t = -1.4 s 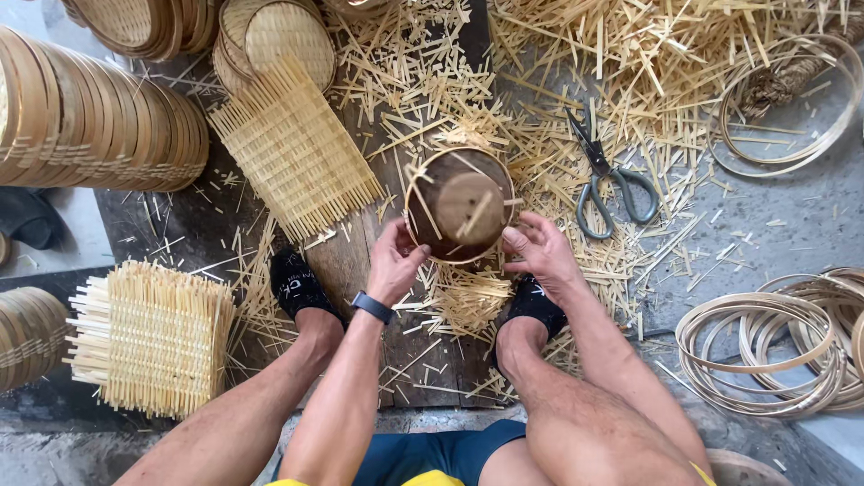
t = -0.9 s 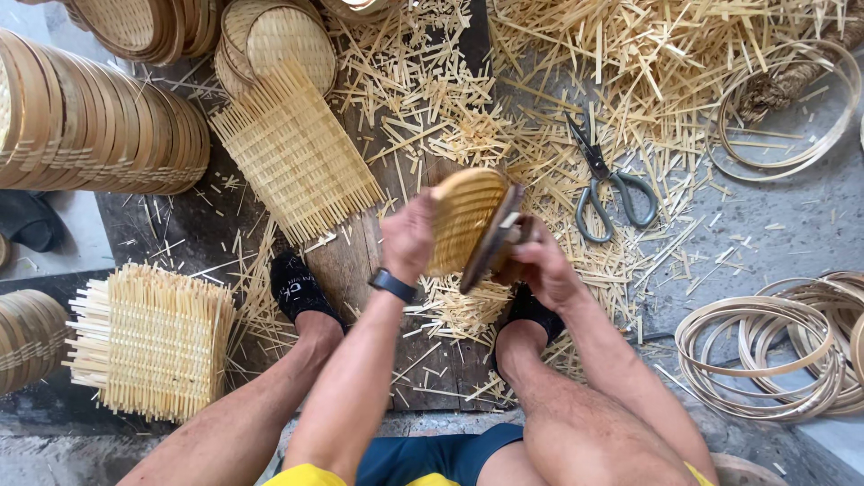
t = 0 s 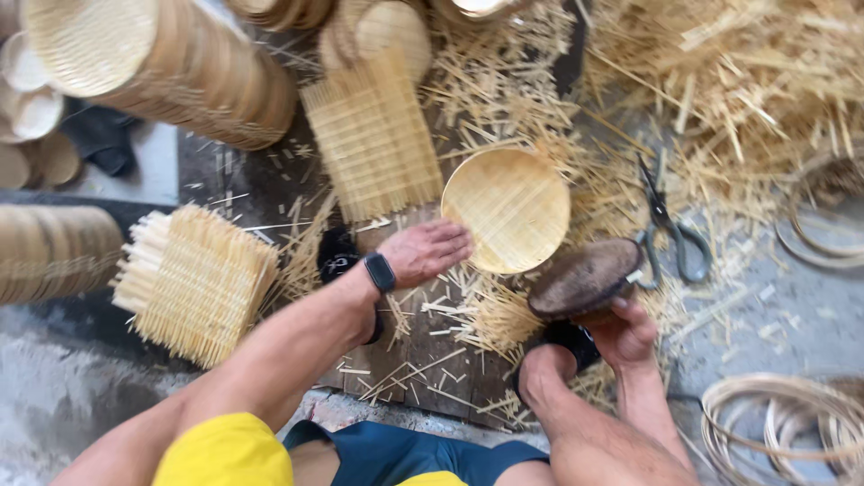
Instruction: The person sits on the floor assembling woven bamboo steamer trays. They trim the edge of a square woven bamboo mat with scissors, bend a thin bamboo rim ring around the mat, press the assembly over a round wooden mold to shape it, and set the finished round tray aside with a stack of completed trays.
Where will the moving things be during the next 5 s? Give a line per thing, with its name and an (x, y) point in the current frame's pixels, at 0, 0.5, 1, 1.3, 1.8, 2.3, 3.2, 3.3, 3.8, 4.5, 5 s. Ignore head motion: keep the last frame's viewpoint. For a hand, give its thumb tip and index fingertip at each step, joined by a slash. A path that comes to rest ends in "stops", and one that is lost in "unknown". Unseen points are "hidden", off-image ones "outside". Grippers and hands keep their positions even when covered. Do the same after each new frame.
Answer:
round woven bamboo tray: (505, 209) outside (79, 5) (88, 42) stops
round dark wooden mold: (585, 279) (586, 272) (580, 266) (536, 219) (527, 231) hidden hidden hidden hidden hidden hidden
square woven bamboo mat: (371, 138) (371, 138) (371, 138) (371, 138) (379, 131) (514, 229) (502, 237) stops
thin bamboo rim ring: (829, 213) (829, 213) (829, 213) (829, 213) (829, 213) (829, 213) (829, 213) (829, 213) outside (629, 338) (497, 252)
left hand: (445, 254)/(470, 244) (130, 38)/(137, 37) (143, 54)/(140, 33) (322, 140)/(283, 102) (344, 150)/(338, 145) (494, 292)/(502, 282) (437, 231)/(406, 206) (425, 229)/(382, 203) (381, 221)/(350, 196) (512, 193)/(530, 222) (437, 151)/(455, 181)
right hand: (621, 302)/(598, 273) (621, 294)/(600, 261) (618, 282)/(595, 252) (553, 236)/(551, 219) (555, 258)/(555, 243) (561, 239)/(557, 229) (704, 246)/(736, 243) (749, 261)/(807, 241) (724, 320)/(722, 312) (753, 213)/(701, 253) (623, 204)/(611, 205)

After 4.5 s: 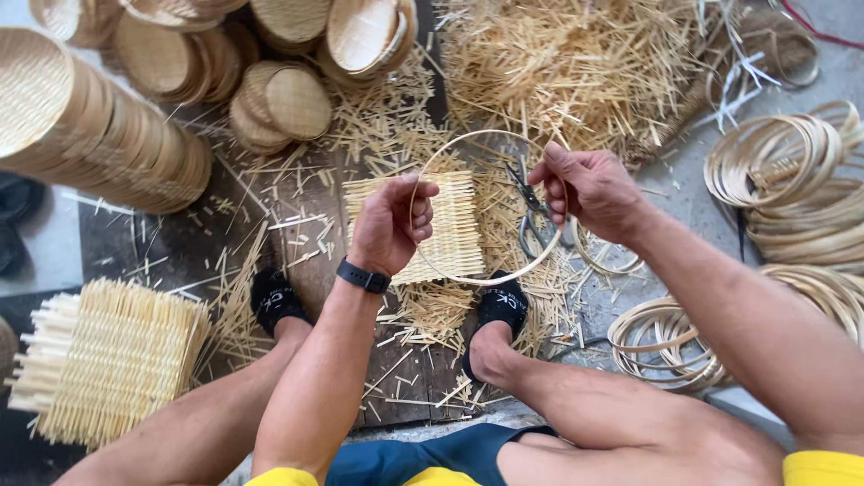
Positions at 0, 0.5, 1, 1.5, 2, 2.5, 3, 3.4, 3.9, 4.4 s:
thin bamboo rim ring: (487, 207) (405, 193) (400, 219) (405, 227) (401, 222) (398, 215) (394, 193) (397, 187) (410, 213) hidden
left hand: (409, 176)/(426, 194) (347, 166)/(365, 186) (369, 232)/(366, 223) (368, 227)/(361, 221) (371, 231)/(363, 227) (383, 211)/(378, 206) (411, 187)/(413, 181) (410, 185)/(406, 201) (424, 216)/(410, 200) (412, 283)/(394, 259)
right hand: (551, 148)/(537, 185) (486, 172)/(481, 177) (459, 223)/(461, 217) (457, 223)/(460, 217) (458, 225)/(462, 218) (434, 240)/(450, 207) (407, 282)/(393, 236) (425, 191)/(423, 192) (562, 169)/(566, 171) (534, 235)/(545, 219)

